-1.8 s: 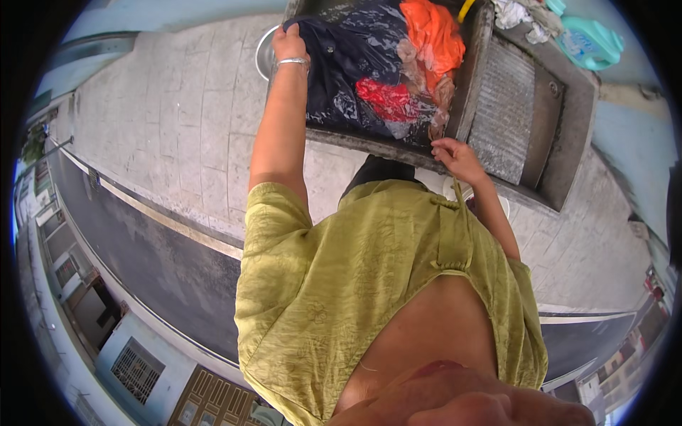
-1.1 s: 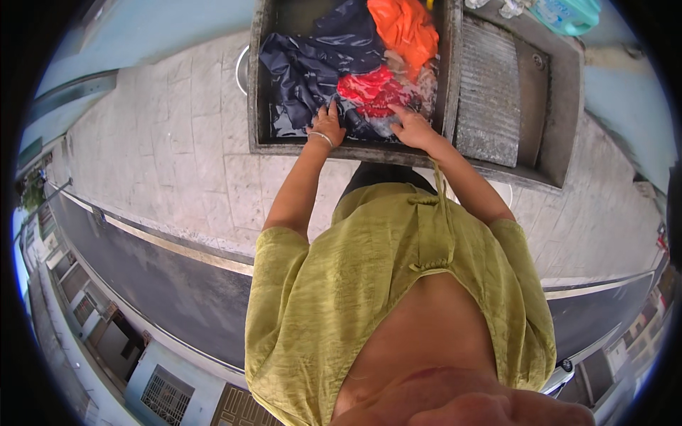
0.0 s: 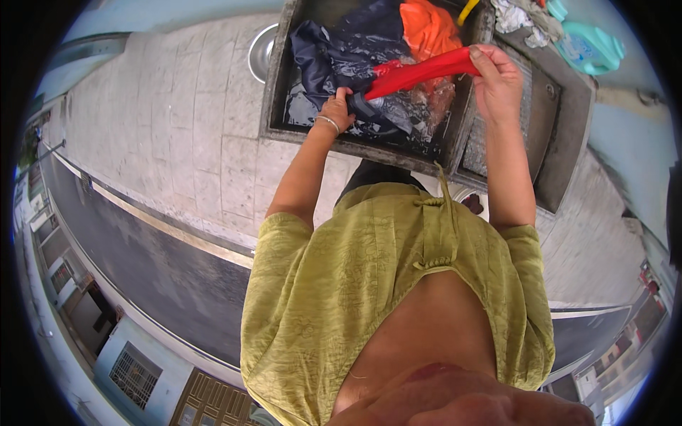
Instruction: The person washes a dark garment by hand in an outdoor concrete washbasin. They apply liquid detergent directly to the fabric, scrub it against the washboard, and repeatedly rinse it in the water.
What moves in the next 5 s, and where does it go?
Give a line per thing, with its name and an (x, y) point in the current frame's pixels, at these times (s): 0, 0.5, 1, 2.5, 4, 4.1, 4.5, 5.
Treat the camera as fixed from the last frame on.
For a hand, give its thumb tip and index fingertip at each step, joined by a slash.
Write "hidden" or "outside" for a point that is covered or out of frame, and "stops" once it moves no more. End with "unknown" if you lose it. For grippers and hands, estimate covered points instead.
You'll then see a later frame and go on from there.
dark navy garment: (341, 64) (342, 69) (344, 65) (523, 98) (588, 154) (589, 153) (563, 111) (509, 105)
red cloth: (418, 72) (448, 54) (432, 61) stops
left hand: (355, 117)/(347, 92) (328, 122)/(328, 102) (370, 109)/(385, 93) (405, 59)/(446, 63) (629, 88)/(630, 96) (630, 86)/(631, 94) (573, 50)/(575, 57) (481, 131)/(478, 119)
right hand: (473, 50)/(470, 45) (537, 28)/(533, 20) (398, 131)/(404, 86) unknown

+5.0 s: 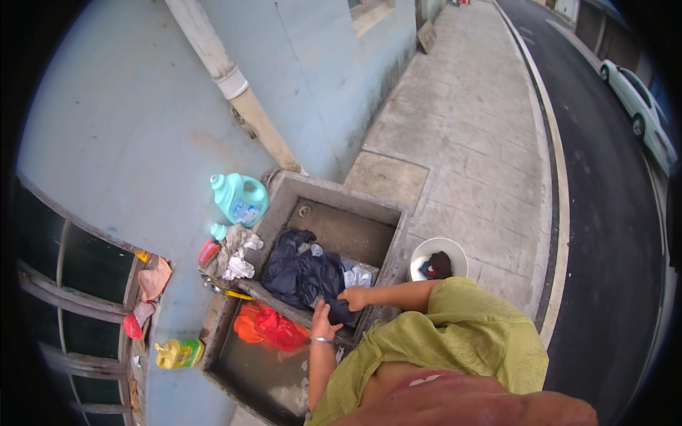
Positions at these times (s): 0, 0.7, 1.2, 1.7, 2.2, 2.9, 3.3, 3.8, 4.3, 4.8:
dark navy garment: (306, 275) (303, 276) (306, 277) (307, 283) (311, 283) (305, 280) (317, 282) (327, 278) (248, 260) (310, 287)
left hand: (325, 305)/(323, 299) (343, 319)/(325, 310) (350, 316)/(338, 316) (347, 331)/(342, 331) (348, 332)/(333, 329) (311, 350)/(304, 344) (331, 311)/(314, 304) (279, 291)/(279, 284) (129, 333)/(119, 311) (306, 355)/(302, 344)
right hand: (348, 309)/(337, 303) (359, 312)/(344, 301) (360, 306)/(350, 298) (360, 284)/(350, 272) (356, 276)/(356, 262) (324, 230)/(314, 226) (360, 268)/(352, 267) (361, 235)/(352, 234) (270, 110)/(262, 104) (344, 232)/(337, 232)

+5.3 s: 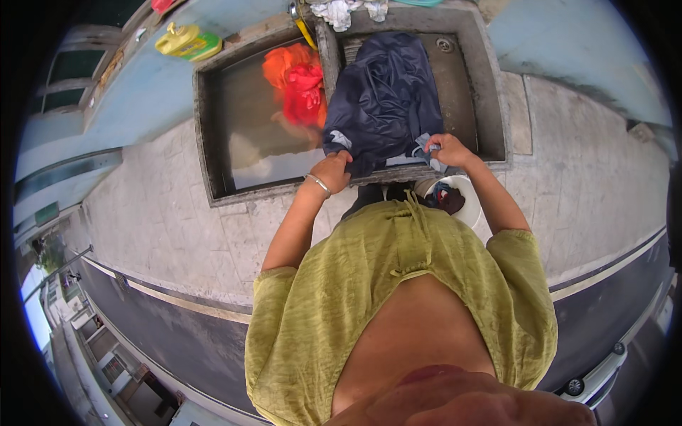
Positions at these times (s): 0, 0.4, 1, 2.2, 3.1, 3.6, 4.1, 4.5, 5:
dark navy garment: (384, 104) (384, 88) (382, 100) (385, 108) (381, 119) (383, 115) (393, 101) (399, 78) (388, 105)
left hand: (343, 173)/(348, 156) (392, 122)/(393, 96) (375, 160)/(367, 156) (371, 155)/(373, 144) (353, 164)/(341, 151) (362, 176)/(361, 156) (371, 166)/(382, 153) (377, 153)/(391, 137) (373, 163)/(387, 155)
right hand: (434, 149)/(428, 147) (445, 148)/(441, 144) (435, 144)/(432, 141) (427, 141)/(426, 132) (376, 82)/(378, 74) (370, 67)/(380, 67) (419, 23)/(415, 22) outside (395, 12)/(406, 16)

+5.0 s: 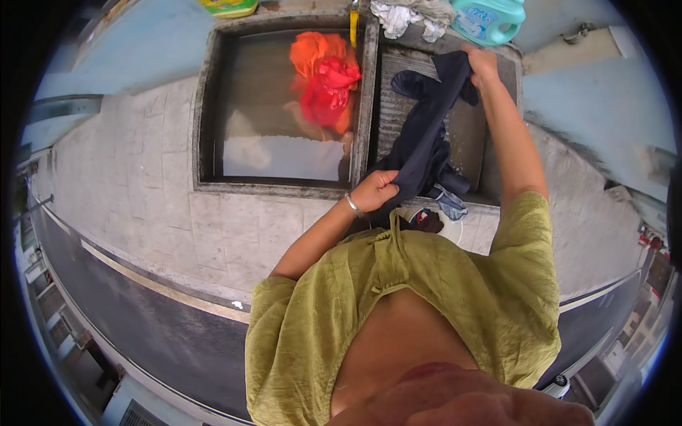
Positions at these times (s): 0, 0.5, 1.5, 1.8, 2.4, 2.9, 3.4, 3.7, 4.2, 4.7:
dark navy garment: (424, 133) (405, 131) (410, 122) (405, 111) (410, 116) (407, 140) (418, 117) (418, 121) (414, 118) (401, 134)
left hand: (397, 188)/(412, 183) (365, 169)/(372, 163) (359, 146)/(372, 122) (383, 164)/(396, 145) (410, 138)/(416, 116) (414, 109)/(421, 92) (427, 20)/(429, 17) (422, 15)/(430, 14) outside (421, 58)/(416, 45)
right hand: (458, 42)/(462, 49) (418, 114)/(423, 102) (405, 156)/(411, 153) (407, 159)/(411, 151) (429, 114)/(433, 109) (429, 174)/(432, 170) (445, 153)/(437, 151) (456, 144)/(444, 144) (446, 123)/(440, 124) (439, 125)/(438, 127)

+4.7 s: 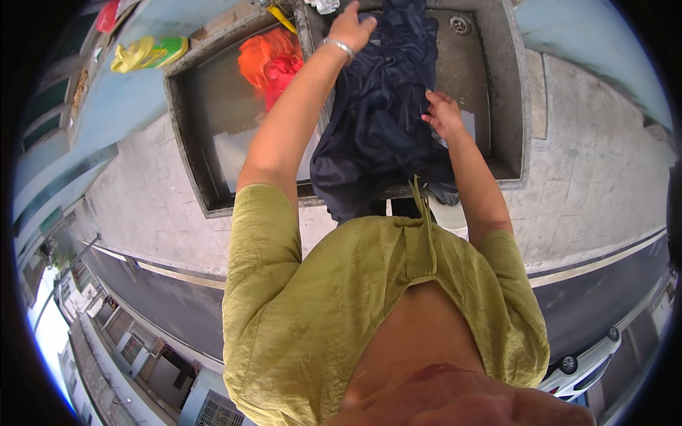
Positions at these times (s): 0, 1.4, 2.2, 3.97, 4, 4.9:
dark navy garment: (382, 112) (388, 132) (389, 124) (387, 109) (385, 107) (384, 101)
left hand: (368, 24)/(359, 8) (365, 167)/(370, 157) (359, 187)/(367, 179) (375, 181)/(378, 175) (376, 182)/(379, 175) (372, 175)/(377, 166)
right hand: (422, 91)/(424, 91) (444, 139)/(441, 121) (462, 165)/(455, 159) (402, 56)/(409, 47) (403, 53)/(409, 45) outside

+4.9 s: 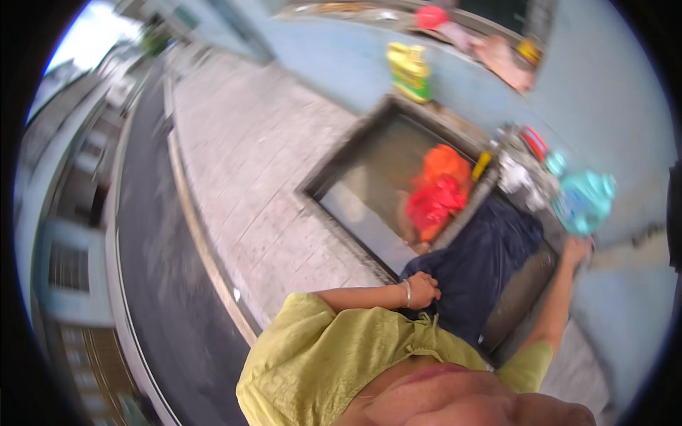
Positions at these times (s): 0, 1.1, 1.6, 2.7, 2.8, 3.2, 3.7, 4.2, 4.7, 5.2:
dark navy garment: (477, 266) (476, 266) (469, 272) stops
turquoise detergent bottle: (583, 201) (563, 274) (514, 328) (520, 284) (522, 275) (505, 305) (490, 344) (507, 304) (512, 300) (507, 289)
left hand: (427, 299)/(434, 298) (427, 300)/(438, 295) (425, 300)/(438, 300) (424, 300)/(436, 295) (424, 300)/(436, 295) (424, 300)/(436, 295) (424, 300)/(436, 294) (425, 300)/(436, 295) (455, 323)/(465, 325) (455, 308)/(470, 304)
right hand: (575, 233)/(586, 232) (578, 275)/(588, 264) (526, 332)/(539, 313) (532, 270)/(541, 257) (532, 265)/(541, 253) (516, 295)/(520, 277) (502, 339)/(506, 319) (519, 295)/(527, 279) (526, 297)/(536, 280) (519, 287)/(525, 267)

